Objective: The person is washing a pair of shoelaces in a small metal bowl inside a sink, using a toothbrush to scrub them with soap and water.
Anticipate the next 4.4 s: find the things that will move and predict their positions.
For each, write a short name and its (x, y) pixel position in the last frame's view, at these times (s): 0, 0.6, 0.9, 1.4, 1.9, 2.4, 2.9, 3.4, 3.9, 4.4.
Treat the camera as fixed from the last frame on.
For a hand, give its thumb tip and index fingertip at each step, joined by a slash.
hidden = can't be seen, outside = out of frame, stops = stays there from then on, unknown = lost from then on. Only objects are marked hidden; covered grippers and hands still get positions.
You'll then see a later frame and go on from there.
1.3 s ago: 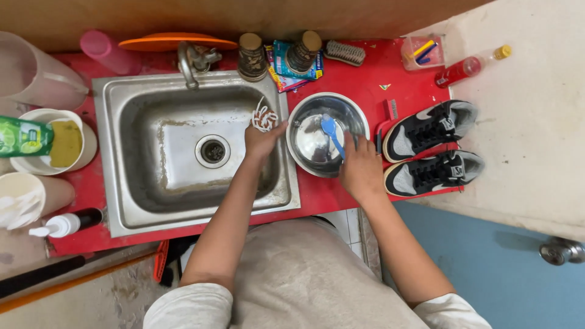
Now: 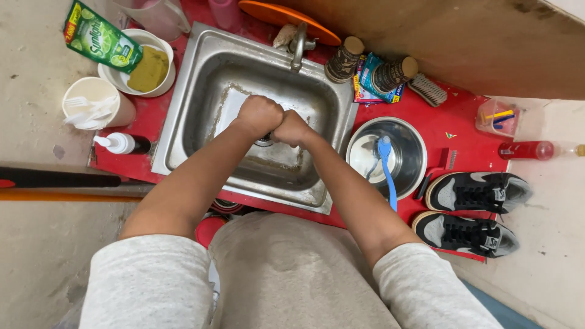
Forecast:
bunch of white and brown shoelaces: hidden (291, 111) (283, 121) (271, 145) (283, 195) (281, 313) outside outside outside outside
small metal bowl: (387, 159) (387, 159) (387, 159) (387, 159) (386, 146) (385, 131) (273, 198) outside outside outside
blue toothbrush: (388, 171) (388, 171) (388, 171) (388, 171) (389, 175) (390, 169) (299, 242) outside outside outside
left hand: (273, 113)/(270, 118) (275, 116)/(264, 95) (301, 115)/(291, 114) (283, 134)/(275, 136) (293, 185)/(282, 185) (286, 303)/(279, 306) outside outside outside outside
right hand: (281, 134)/(280, 131) (290, 130)/(292, 120) (280, 159)/(286, 122) (332, 152)/(342, 118) (408, 157)/(415, 147) (416, 147)/(416, 141) (314, 195)/(318, 190) outside outside outside

